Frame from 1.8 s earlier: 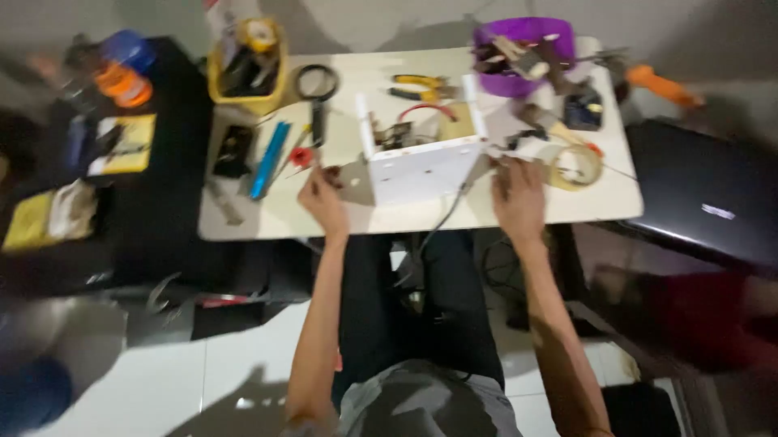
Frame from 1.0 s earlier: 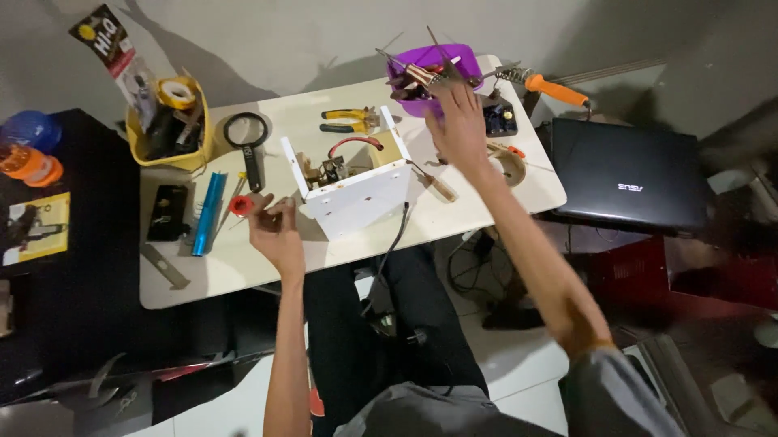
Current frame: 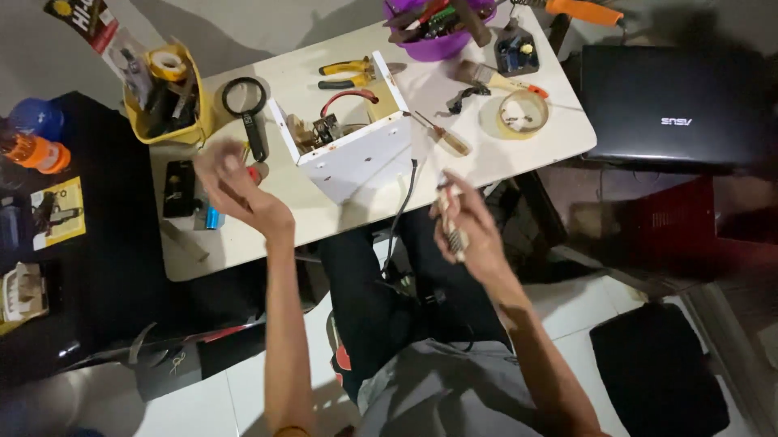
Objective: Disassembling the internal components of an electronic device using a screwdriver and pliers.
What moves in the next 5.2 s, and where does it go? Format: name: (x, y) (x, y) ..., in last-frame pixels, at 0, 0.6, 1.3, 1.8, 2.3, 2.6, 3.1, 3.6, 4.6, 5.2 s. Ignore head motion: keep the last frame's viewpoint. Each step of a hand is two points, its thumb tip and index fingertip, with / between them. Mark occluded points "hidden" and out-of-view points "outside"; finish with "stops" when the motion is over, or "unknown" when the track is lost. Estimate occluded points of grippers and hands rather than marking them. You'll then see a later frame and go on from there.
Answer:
large screwdriver with stars-and-stripes handle: (451, 221) (412, 237) (408, 237) stops
left hand: (222, 157)/(230, 144) (387, 143)/(368, 146) (380, 155)/(354, 155) stops
right hand: (453, 211)/(446, 172) (414, 238)/(401, 204) (407, 235)/(394, 204) (402, 227)/(387, 201) (409, 239)/(390, 231) (418, 228)/(373, 223) (414, 233)/(374, 234) (410, 226)/(375, 232) (414, 228)/(383, 227) (415, 232)/(378, 229)

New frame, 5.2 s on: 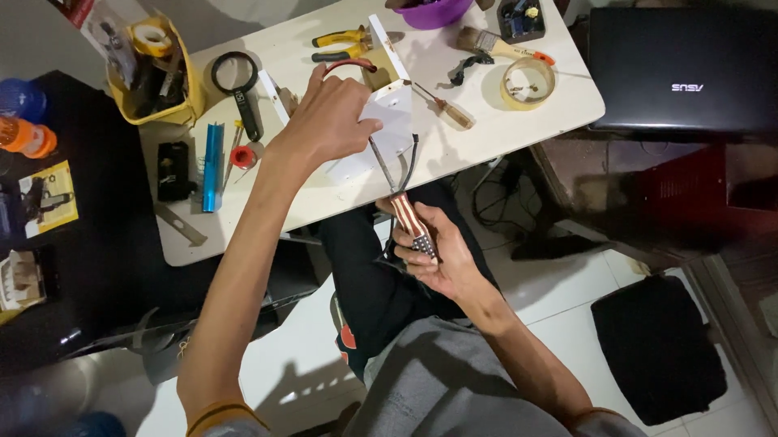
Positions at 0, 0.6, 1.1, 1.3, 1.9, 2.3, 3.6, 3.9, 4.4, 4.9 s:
left hand: (374, 121)/(348, 122) (372, 122)/(346, 120) (374, 125)/(346, 120) (374, 123)/(348, 119) (375, 123)/(348, 118) (377, 125)/(348, 121) (358, 136)/(345, 127) stops
right hand: (416, 206)/(378, 204) (416, 207)/(378, 216) (418, 210)/(389, 204) (416, 208)/(390, 201) (411, 211)/(380, 207) (407, 210)/(374, 208) (408, 219)/(396, 183) stops

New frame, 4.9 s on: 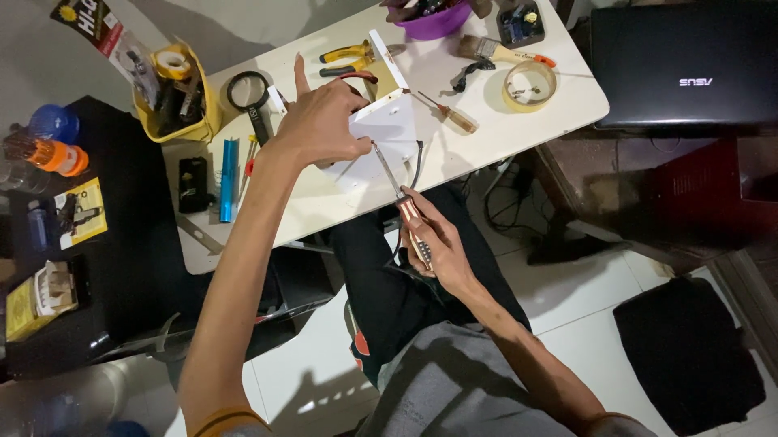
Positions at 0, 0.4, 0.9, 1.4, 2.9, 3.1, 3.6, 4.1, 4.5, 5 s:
large screwdriver with stars-and-stripes handle: (411, 215) (412, 211) (409, 217) (405, 210) (396, 214) (386, 223) (415, 216) (448, 116) (423, 129) (417, 190)
left hand: (364, 143)/(346, 138) (360, 142)/(343, 140) (361, 142)/(346, 140) (360, 140)/(341, 127) (363, 144)/(353, 138) (364, 143)/(349, 138) (379, 128)/(368, 130) (380, 124)/(370, 113) (361, 103)/(360, 105) (439, 148)/(443, 136)
right hand: (412, 219)/(402, 185) (412, 220)/(402, 186) (411, 220)/(397, 189) (424, 211)/(394, 213) (413, 219)/(403, 203) (402, 214)/(384, 205) (421, 219)/(423, 190) (475, 125)/(475, 103) (482, 135)/(480, 117) (475, 206)/(458, 192)

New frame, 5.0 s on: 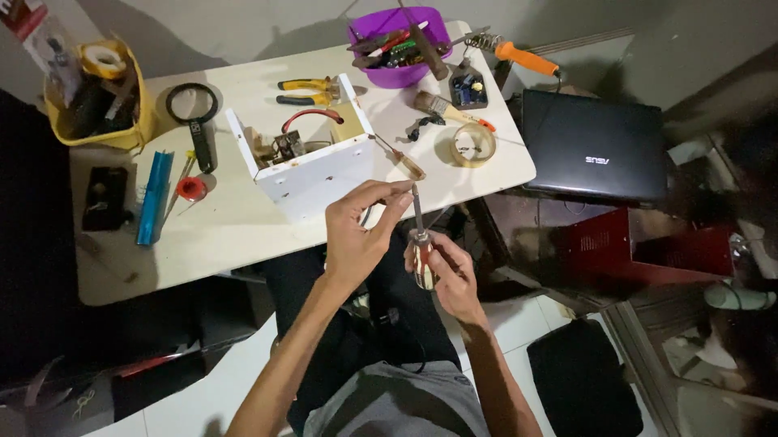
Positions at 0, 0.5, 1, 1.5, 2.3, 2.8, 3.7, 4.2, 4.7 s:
large screwdriver with stars-and-stripes handle: (422, 250) (404, 287) (395, 283) (396, 260) (431, 155) (433, 164) stops
small screwdriver with amber handle: (402, 160) (402, 160) (402, 160) (402, 160) (402, 160) (402, 151) (357, 217) stops
left hand: (408, 194)/(411, 184) (377, 221)/(387, 231) (354, 227)/(367, 231) (386, 235)/(386, 235) (242, 194)/(228, 196) (234, 199)/(220, 191) (339, 165)/(339, 145) (340, 165)/(314, 180) (346, 169)/(327, 177)
right hand: (429, 250)/(414, 234) (408, 278)/(392, 262) (394, 280)/(382, 263) (398, 253)/(386, 235) (431, 162)/(430, 146) (411, 160)/(410, 152) (361, 234)/(346, 210) (356, 229)/(343, 205) (354, 223)/(337, 208)

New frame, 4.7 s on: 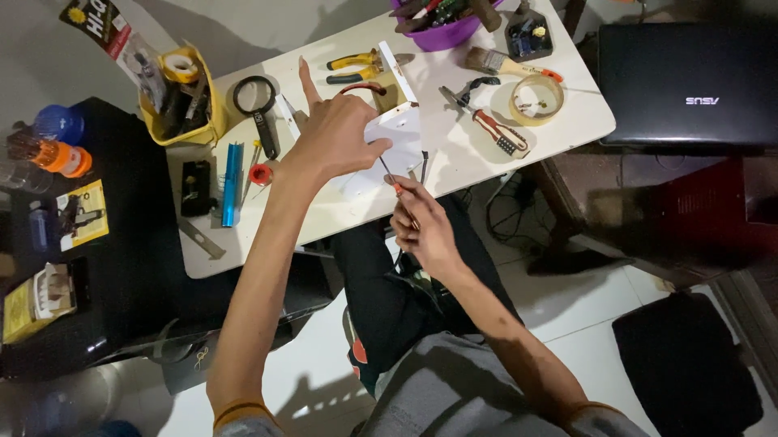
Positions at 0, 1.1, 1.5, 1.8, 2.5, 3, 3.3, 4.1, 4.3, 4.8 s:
small screwdriver with amber handle: (399, 189) (372, 196) (375, 198) (378, 208) (357, 206) (363, 207) (369, 198) (396, 197) (387, 190) (393, 216)
left hand: (391, 140)/(373, 150) (379, 139)/(359, 144) (381, 141)/(358, 141) (381, 141)/(358, 144) (378, 141)/(361, 142) (376, 140)/(382, 131) (380, 139)/(360, 143) (389, 144)/(356, 140) (388, 144)/(356, 142) (391, 145)/(359, 146)
right hand: (404, 194)/(386, 180) (395, 188)/(381, 176) (400, 188)/(381, 181) (399, 180)/(391, 188) (393, 191)/(375, 182) (394, 188)/(376, 180) (394, 183)/(379, 175) (405, 178)/(381, 180) (396, 185)/(382, 176) (385, 192)/(373, 176)

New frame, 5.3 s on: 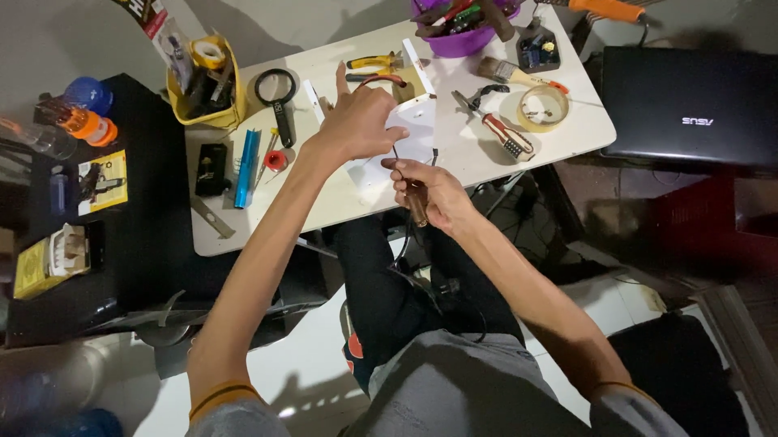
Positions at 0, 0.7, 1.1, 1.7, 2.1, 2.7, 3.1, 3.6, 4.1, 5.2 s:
small screwdriver with amber handle: (412, 195) (418, 193) (421, 192) (411, 173) (408, 173) (408, 173) (411, 181) (407, 176) (405, 175) (410, 185)
right hand: (397, 164)/(385, 164) (397, 152)/(396, 154) (413, 167)/(396, 164) (407, 178)/(398, 150) (410, 175)/(394, 154) (410, 173)/(391, 162) (413, 171)/(387, 175) (409, 173)/(391, 167) (405, 178)/(394, 168) (413, 166)/(389, 162)

